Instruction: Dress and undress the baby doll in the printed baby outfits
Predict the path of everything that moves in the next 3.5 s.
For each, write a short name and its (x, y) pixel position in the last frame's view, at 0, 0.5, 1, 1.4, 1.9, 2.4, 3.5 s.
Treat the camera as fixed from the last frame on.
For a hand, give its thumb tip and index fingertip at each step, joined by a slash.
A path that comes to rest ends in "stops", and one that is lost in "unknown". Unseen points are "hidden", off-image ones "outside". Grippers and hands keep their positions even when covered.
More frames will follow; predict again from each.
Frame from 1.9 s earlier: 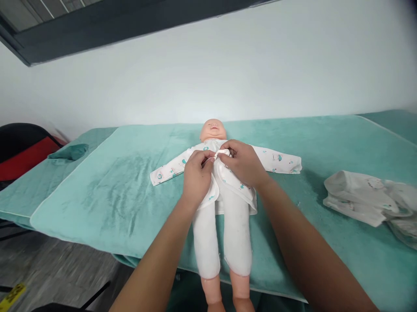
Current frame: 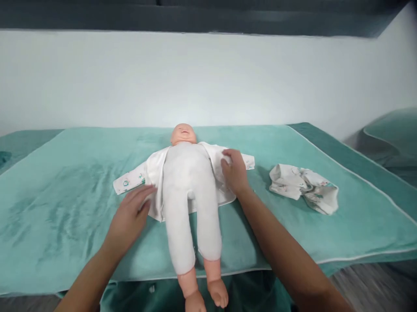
white printed baby pants: (304, 186) (301, 178) (211, 196) (130, 309) hidden hidden outside
right hand: (230, 159)/(228, 151) (301, 182)/(307, 175) (256, 159)/(240, 171) (238, 293)/(216, 260) unknown

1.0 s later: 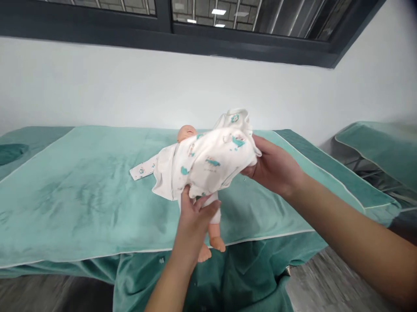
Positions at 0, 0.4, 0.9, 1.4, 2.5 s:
white printed baby pants: (218, 156) (178, 212) (101, 214) (171, 243) (222, 234)
left hand: (214, 198)/(193, 180) (159, 189)/(151, 182) unknown
right hand: (241, 138)/(233, 147) (232, 221)/(218, 209) (143, 186)/(155, 180) (187, 201)/(189, 179) (214, 180)/(200, 186)

